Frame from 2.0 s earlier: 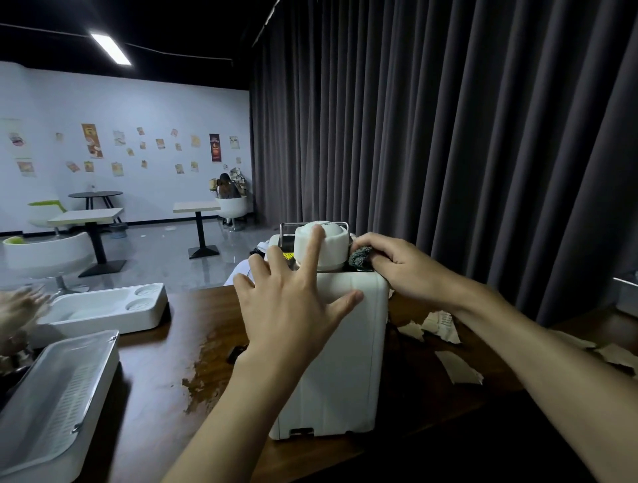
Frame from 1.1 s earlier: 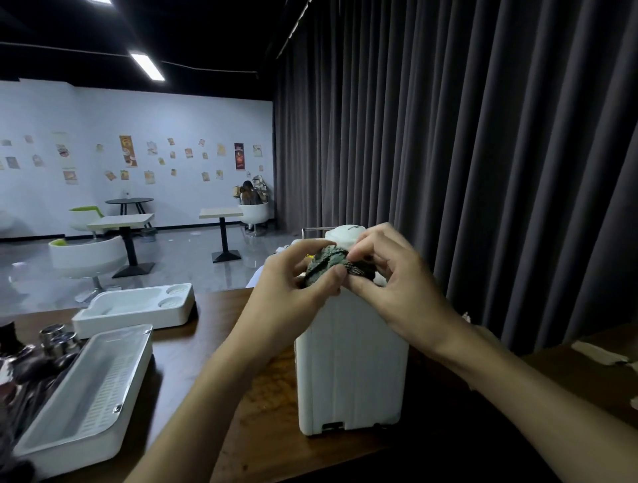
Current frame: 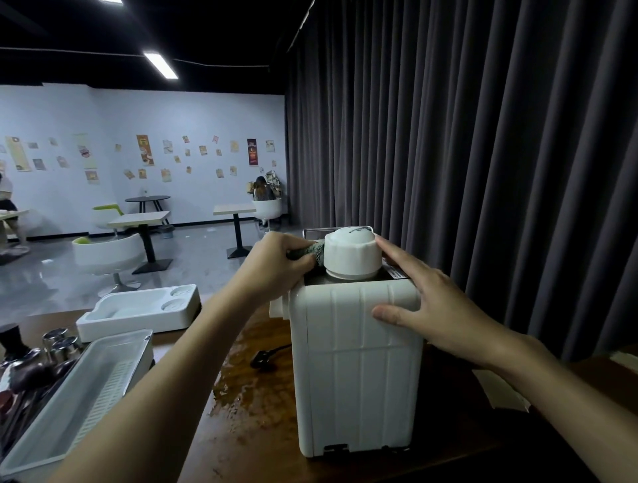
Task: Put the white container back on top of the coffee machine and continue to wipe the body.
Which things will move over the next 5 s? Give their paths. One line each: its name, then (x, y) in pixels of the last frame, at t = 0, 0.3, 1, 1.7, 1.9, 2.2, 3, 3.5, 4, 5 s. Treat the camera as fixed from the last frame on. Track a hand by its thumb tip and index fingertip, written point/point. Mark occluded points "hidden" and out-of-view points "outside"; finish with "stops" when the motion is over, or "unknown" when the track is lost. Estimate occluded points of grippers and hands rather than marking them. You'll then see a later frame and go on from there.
white coffee machine: (356, 351) (356, 353) (351, 346) (342, 350) (334, 357) (321, 349) (313, 342) (292, 335) (294, 335) (269, 340)
green cleaning cloth: (307, 254) (313, 272) (327, 273) (324, 276) (335, 284) (285, 274) (273, 295) (243, 286) (225, 276) (203, 286)
left hand: (311, 257)/(321, 264) (317, 270)/(320, 266) (330, 270)/(323, 260) (326, 280)/(317, 268) (339, 287)/(331, 276) (286, 276)/(282, 269) (284, 307)/(274, 279) (250, 291)/(240, 266) (234, 276)/(233, 257) (222, 289)/(214, 261)
right hand: (370, 312)/(374, 233) (368, 312)/(375, 233) (367, 331)/(377, 260) (377, 355)/(362, 262) (352, 354)/(348, 263) (360, 332)/(345, 260) (349, 288)/(338, 264) (352, 257)/(333, 243) (322, 266)/(318, 265) (256, 267)/(279, 270)

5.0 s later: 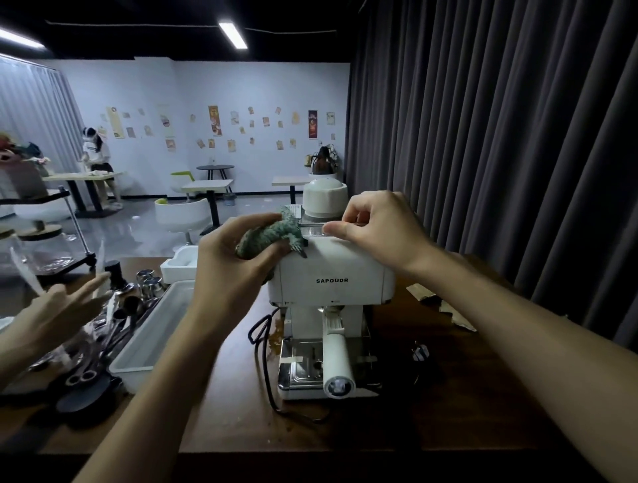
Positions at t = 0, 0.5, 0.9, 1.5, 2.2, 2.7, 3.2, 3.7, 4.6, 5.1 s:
white coffee machine: (329, 297) (320, 302) (320, 302) (311, 296) (316, 295) (311, 295) (310, 294) (312, 294) stops
green cleaning cloth: (273, 237) (341, 250) (380, 257) (350, 266) (296, 277) (328, 276) (375, 282) (354, 266) (374, 264) (282, 266)
left hand: (290, 243)/(285, 214) (350, 251)/(335, 244) (318, 239)/(325, 220) (297, 228)/(314, 220) (270, 217)/(307, 220) (280, 229)/(308, 224) (269, 222)/(306, 219) (277, 229)/(305, 221) (273, 227)/(306, 220) (250, 218)/(296, 216)
right hand: (321, 226)/(343, 232) (338, 275)/(347, 225) (387, 271)/(383, 232) (342, 280)/(354, 249) (298, 282)/(300, 274) (326, 287)/(329, 273) (380, 291)/(375, 274) (359, 275)/(348, 254) (389, 284)/(375, 237) (277, 274)/(279, 248)

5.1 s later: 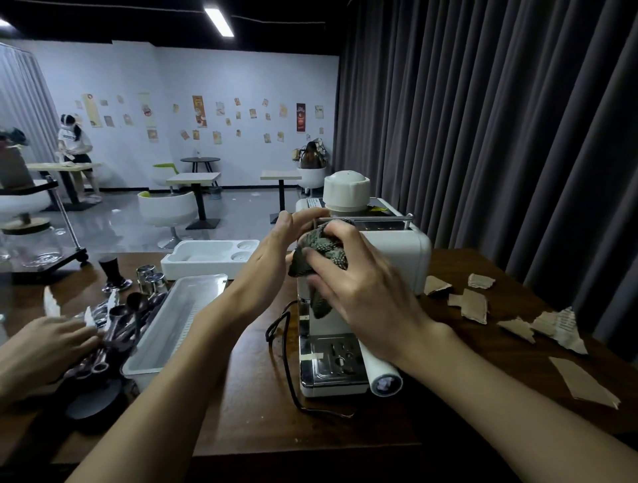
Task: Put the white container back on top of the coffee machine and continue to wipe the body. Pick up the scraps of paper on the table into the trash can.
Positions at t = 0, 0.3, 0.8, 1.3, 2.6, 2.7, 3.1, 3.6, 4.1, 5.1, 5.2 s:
green cleaning cloth: (319, 261) (349, 266) (369, 268) (395, 287) (311, 389) (317, 383) (333, 378) (377, 385) (439, 394) (435, 405) (435, 405)
left hand: (287, 211)/(331, 210) (305, 218)/(335, 213) (329, 237)/(329, 213) (320, 242)/(322, 203) (342, 426)/(295, 361) (342, 428)/(295, 362) (344, 426)/(298, 361) (343, 426)/(295, 362) (406, 430)/(398, 398) outside outside
right hand: (315, 270)/(314, 243) (361, 276)/(347, 252) (374, 280)/(367, 258) (402, 302)/(391, 278) (313, 388)/(304, 369) (328, 387)/(317, 371) (340, 373)/(334, 359) (384, 365)/(379, 356) (438, 380)/(438, 359) outside outside

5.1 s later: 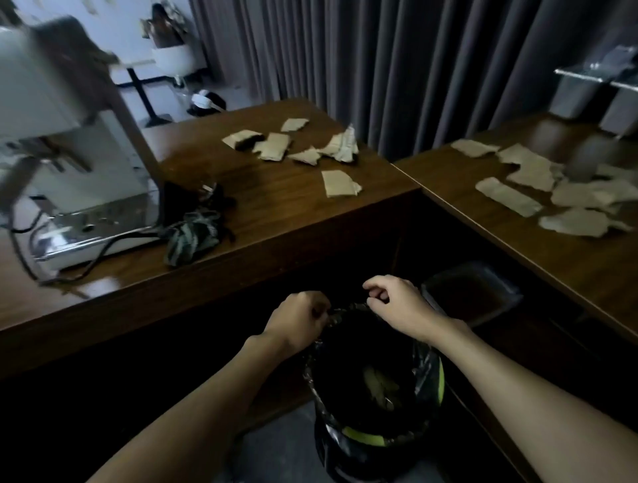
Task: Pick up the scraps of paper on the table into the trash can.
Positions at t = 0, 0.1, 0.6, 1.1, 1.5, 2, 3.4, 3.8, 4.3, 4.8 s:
green trash can with black liner: (374, 383) (375, 384) (378, 391) (401, 377) (394, 335) (353, 291) (360, 286) stops
wide tapered cardboard scrap: (340, 183) (340, 183) (340, 183) (340, 183) (340, 183) (340, 183) (365, 179) (347, 265) hidden hidden
ridged crumpled cardboard scrap: (341, 145) (341, 145) (341, 145) (341, 145) (341, 145) (341, 145) (341, 145) (341, 145) (344, 150) (348, 177)
left hand: (325, 312)/(331, 308) (331, 330)/(335, 326) (325, 349)/(327, 330) (353, 289)/(375, 271) (350, 260)/(350, 220) (307, 215)/(321, 192) (306, 227)/(321, 201) stops
right hand: (366, 297)/(360, 285) (387, 318)/(382, 305) (422, 352)/(425, 325) (397, 281)/(393, 256) (408, 233)/(400, 238) (377, 208)/(366, 210) (361, 177)/(363, 152) (363, 168)/(354, 158) (346, 172)/(347, 149) (352, 178)/(359, 177)

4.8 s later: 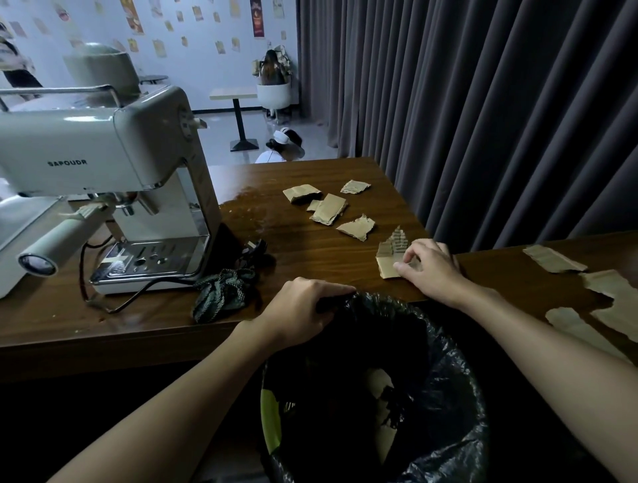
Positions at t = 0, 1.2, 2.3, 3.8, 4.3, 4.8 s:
green trash can with black liner: (374, 398) (374, 398) (371, 399) (361, 391) (362, 396) (359, 397)
jagged pointed cardboard scrap: (357, 227) (357, 227) (395, 250) hidden hidden hidden
long rectangular cardboard scrap: (329, 209) (329, 209) (329, 209) (333, 220) (354, 248) (379, 256)
left hand: (330, 310)/(354, 282) (328, 309)/(356, 284) (324, 304)/(350, 283) (328, 309)/(351, 289) (334, 308)/(347, 294) (331, 307)/(345, 292)
right hand: (395, 261)/(403, 262) (361, 255)/(367, 233) (395, 245)/(395, 225) (330, 233)/(329, 227) (356, 255)/(363, 241) (376, 243)/(372, 237)

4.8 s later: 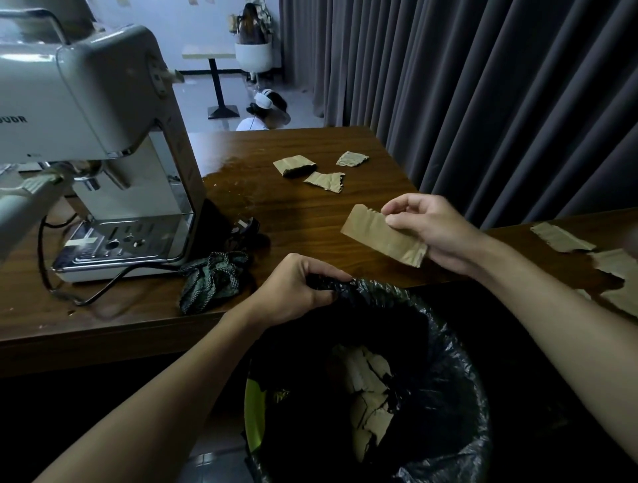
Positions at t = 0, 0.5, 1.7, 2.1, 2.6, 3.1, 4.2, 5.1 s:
green trash can with black liner: (367, 388) (362, 390) (363, 376) (362, 381) (354, 389) (340, 388) (339, 361) (339, 371)
small notched cardboard scrap: (326, 180) (326, 180) (326, 198) (357, 222) (382, 247) hidden hidden hidden
left hand: (335, 293)/(350, 277) (338, 295)/(349, 277) (340, 287)/(344, 277) (340, 286)/(343, 277) (332, 289)/(333, 281) (324, 290)/(325, 284) stops
right hand: (384, 222)/(380, 215) (359, 291)/(347, 275) (332, 203)/(332, 202) (353, 229)/(357, 208) (373, 238)/(370, 225) (338, 238)/(333, 219) (293, 186)/(297, 179) (291, 185)/(294, 182)

